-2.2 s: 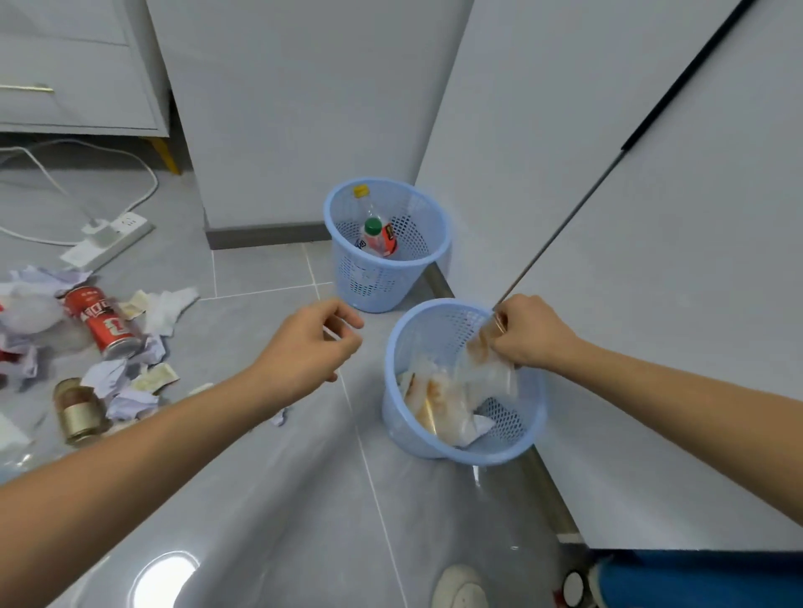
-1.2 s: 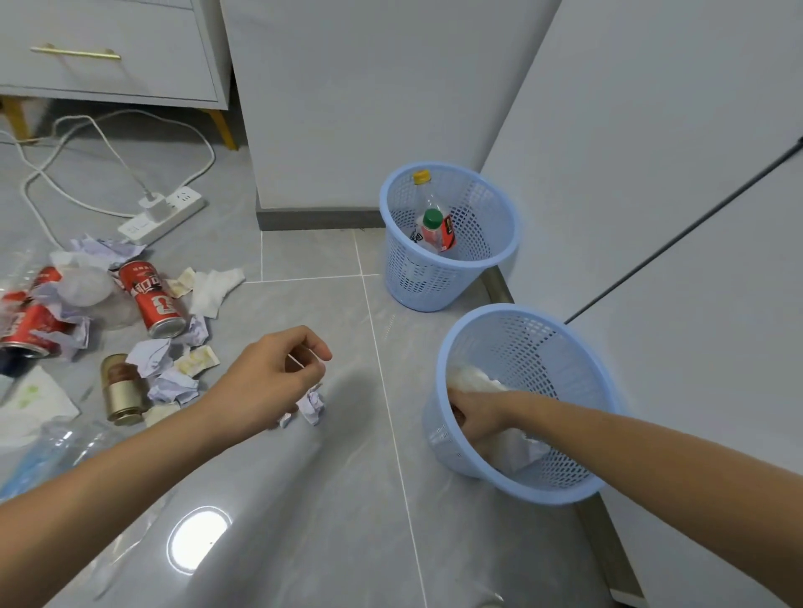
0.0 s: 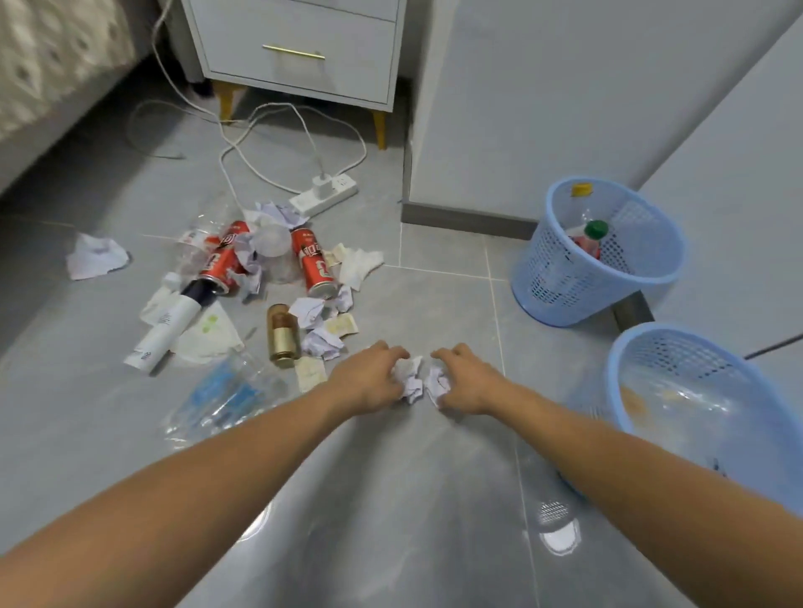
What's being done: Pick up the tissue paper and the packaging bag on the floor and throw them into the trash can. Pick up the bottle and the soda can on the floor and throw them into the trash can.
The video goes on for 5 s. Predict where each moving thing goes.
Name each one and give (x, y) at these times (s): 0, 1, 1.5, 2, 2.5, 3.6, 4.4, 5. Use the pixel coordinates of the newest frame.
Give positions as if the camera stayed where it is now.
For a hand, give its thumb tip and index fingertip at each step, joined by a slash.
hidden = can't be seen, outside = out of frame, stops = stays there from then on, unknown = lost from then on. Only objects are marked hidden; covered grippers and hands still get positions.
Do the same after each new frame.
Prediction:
small crumpled paper wads: (423, 382) (639, 388) (639, 388) (639, 388) (639, 388) hidden hidden hidden
white bottle with dark cap: (169, 327) (169, 327) (169, 327) (169, 327) (169, 327) (177, 327) (202, 198) (587, 124)
clear plastic container with blue print: (220, 395) (220, 395) (220, 395) (220, 395) (220, 395) (229, 390) (304, 252) (702, 198)
left hand: (404, 387)/(407, 359) (733, 426)/(737, 347) (421, 240)/(409, 241) outside unknown
right hand: (439, 397)/(435, 357) (765, 414)/(779, 406) (482, 260)/(477, 264) (289, 351)/(284, 336) (300, 196)/(314, 161) (201, 360)/(262, 360) (250, 194)/(351, 184) (684, 152)/(773, 141)

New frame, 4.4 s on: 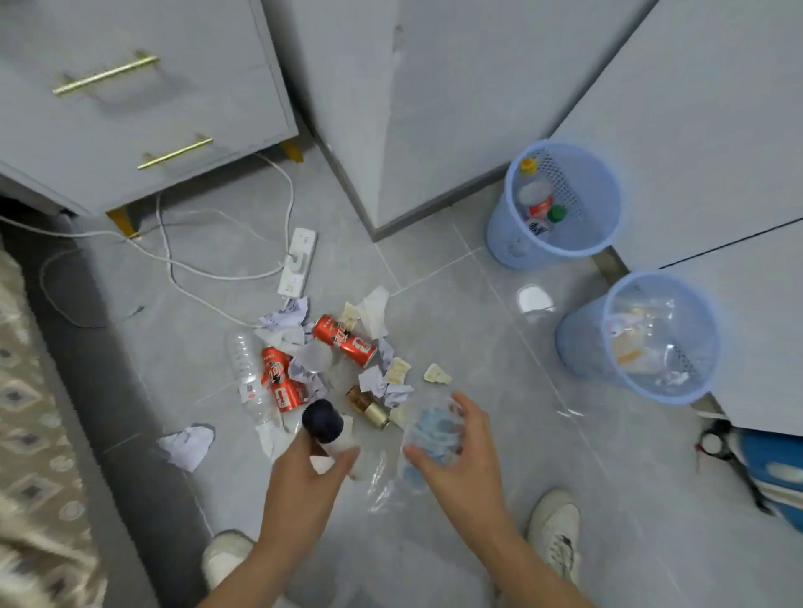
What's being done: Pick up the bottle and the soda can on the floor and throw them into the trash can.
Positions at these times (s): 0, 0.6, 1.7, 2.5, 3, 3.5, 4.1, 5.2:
white bottle with dark cap: (329, 429) (552, 171) (574, 236) hidden hidden (557, 246) stops
clear plastic container with blue print: (433, 432) (634, 209) (578, 209) hidden hidden (569, 205) stops
translucent plastic cup: (320, 359) (320, 359) (320, 359) (320, 359) (325, 357) (420, 234) (572, 174) (557, 171)
red soda can: (344, 340) (344, 340) (344, 340) (348, 336) (347, 329) (496, 275) (622, 200) (582, 223)
left hand: (356, 448)/(342, 435) (595, 180)/(589, 164) (592, 221)/(584, 214) (302, 359)/(290, 357) (332, 369)/(319, 340) (455, 243)/(426, 210) (596, 180)/(585, 144) (377, 310)/(372, 300)
right hand: (404, 448)/(449, 393) (636, 207)/(694, 166) (611, 222)/(623, 189) (365, 352)/(367, 339) (345, 346)/(353, 322) (490, 279)/(502, 262) (615, 208)/(646, 180) (469, 316)/(469, 304)

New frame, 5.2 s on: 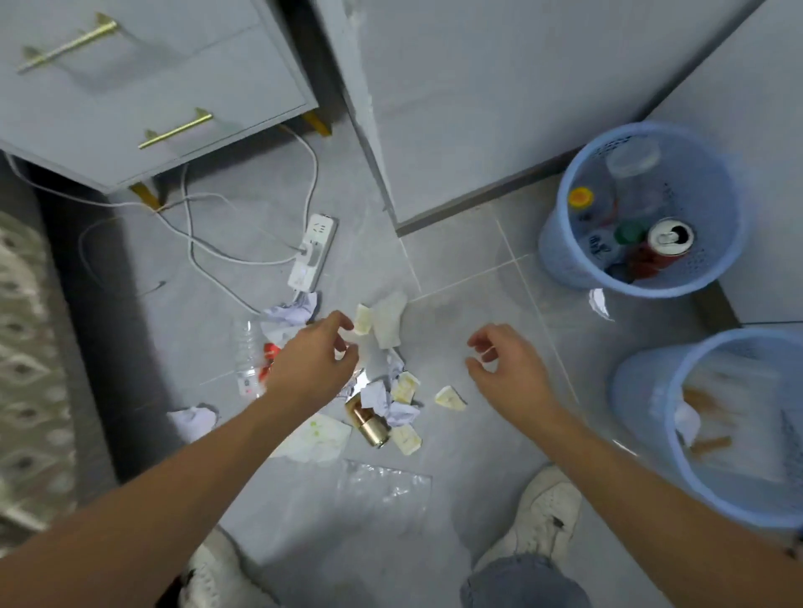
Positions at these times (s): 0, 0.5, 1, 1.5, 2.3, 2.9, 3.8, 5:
bunch of crumpled paper scraps: (391, 400) (396, 402) (400, 405) (551, 397) (795, 402) hidden hidden hidden
white tissue with green marks: (314, 438) (314, 438) (314, 438) (314, 438) (314, 438) (314, 438) (330, 444) outside
yellowish paper scrap: (405, 439) (405, 439) (405, 439) (405, 439) (405, 439) (405, 439) (396, 448) outside
left hand: (354, 344)/(351, 329) (381, 413)/(380, 381) (378, 409)/(384, 396) (539, 396)/(548, 391) outside (375, 463)/(370, 441) (323, 458)/(323, 449) outside
right hand: (470, 362)/(472, 348) (391, 421)/(393, 386) (413, 418)/(408, 415) (564, 416)/(579, 415) outside (449, 441)/(455, 410) (403, 454)/(395, 447) outside

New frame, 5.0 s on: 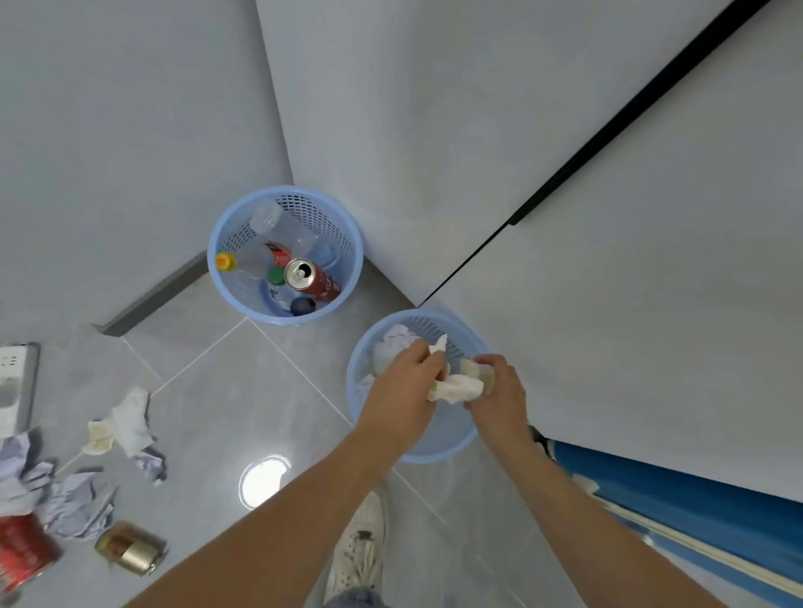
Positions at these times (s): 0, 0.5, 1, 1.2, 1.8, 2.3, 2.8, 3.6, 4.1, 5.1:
white tissue with green marks: (449, 382) (406, 356) stops
clear plastic bag: (198, 606) (198, 606) (198, 606) (198, 606) (198, 606) (172, 554) (195, 480) (474, 361) (460, 377) hidden
crumpled printed paper: (75, 505) (75, 505) (75, 505) (75, 505) (75, 505) (74, 493) (61, 490) (444, 355) hidden hidden
left hand: (431, 392)/(437, 379) (352, 431)/(348, 397) outside outside outside (87, 520)/(75, 484) (63, 502)/(59, 478) (439, 351)/(444, 336) (455, 371)/(456, 324) (103, 512)/(87, 507)
right hand: (467, 387)/(470, 363) (459, 404)/(458, 359) outside/(156, 593) outside outside/(172, 579) (160, 561)/(140, 565) (182, 519)/(167, 514) (478, 391)/(480, 378) (468, 398)/(462, 371) (128, 455)/(78, 442)

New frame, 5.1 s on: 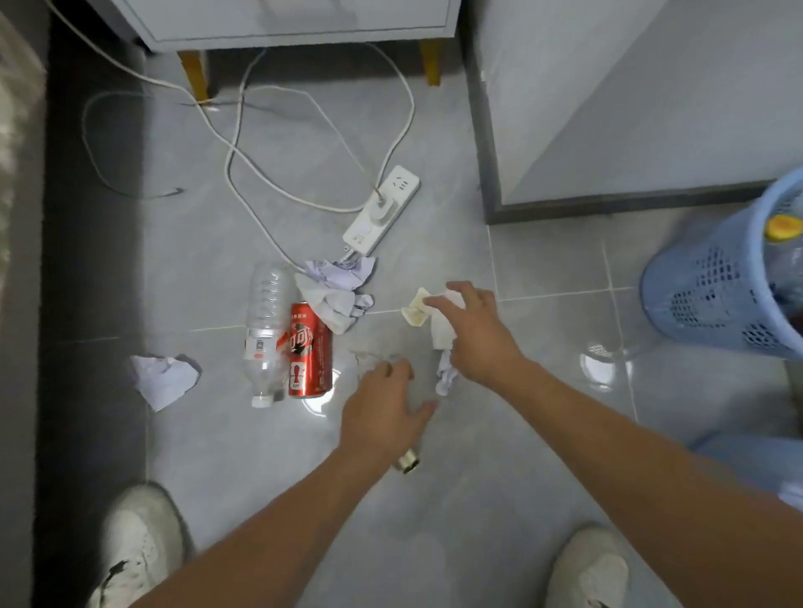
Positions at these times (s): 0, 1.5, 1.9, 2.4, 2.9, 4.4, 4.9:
red soda can: (310, 350) (310, 350) (310, 350) (310, 350) (309, 336) outside outside
amber bottle with gold cap: (405, 460) (405, 460) (405, 460) (405, 460) (377, 416) outside outside
white tissue with yellowish scrap: (439, 317) outside outside stops
small lavender paper scrap: (445, 374) outside outside hidden hidden hidden hidden
left hand: (436, 397)/(412, 376) outside outside (383, 499)/(374, 473) (314, 359)/(282, 339) outside outside
right hand: (464, 352)/(430, 304) outside outside (435, 493)/(446, 463) (363, 434)/(382, 416) outside outside

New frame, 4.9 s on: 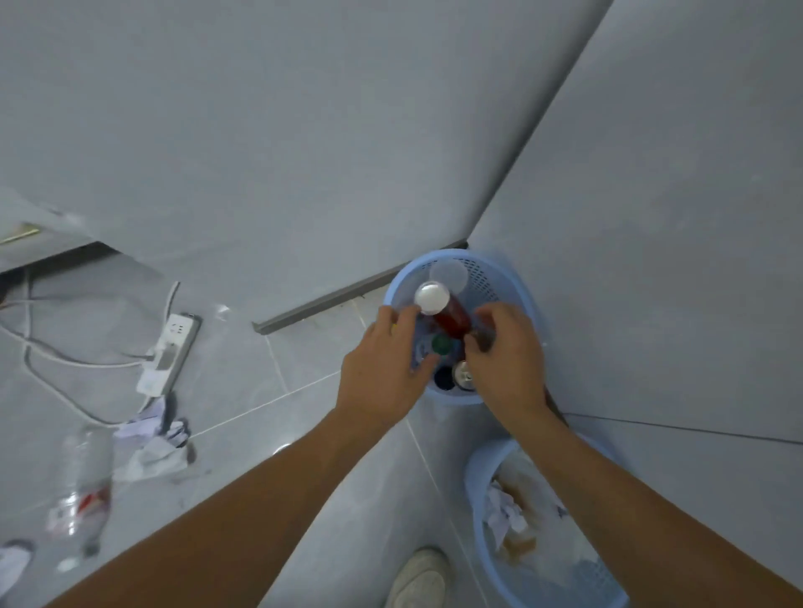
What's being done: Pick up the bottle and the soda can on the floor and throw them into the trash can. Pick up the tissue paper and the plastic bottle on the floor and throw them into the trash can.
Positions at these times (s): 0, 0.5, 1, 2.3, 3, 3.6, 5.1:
bunch of white tissue and lavender paper: (153, 443) (153, 443) (143, 447) (290, 499) (591, 513) (571, 536) hidden
crumpled white paper piece: (11, 567) (11, 567) (11, 567) (208, 496) (529, 521) (523, 553) hidden
left hand: (436, 352)/(418, 308) (47, 572)/(43, 551) (9, 534)/(14, 511) (205, 513)/(177, 540) (521, 506)/(518, 500) (508, 548)/(524, 514) outside
right hand: (472, 338)/(475, 322) (135, 489)/(114, 484) (119, 496)/(113, 449) (277, 498)/(287, 476) (597, 528)/(604, 522) (617, 561)/(597, 531) (13, 517)/(60, 488)

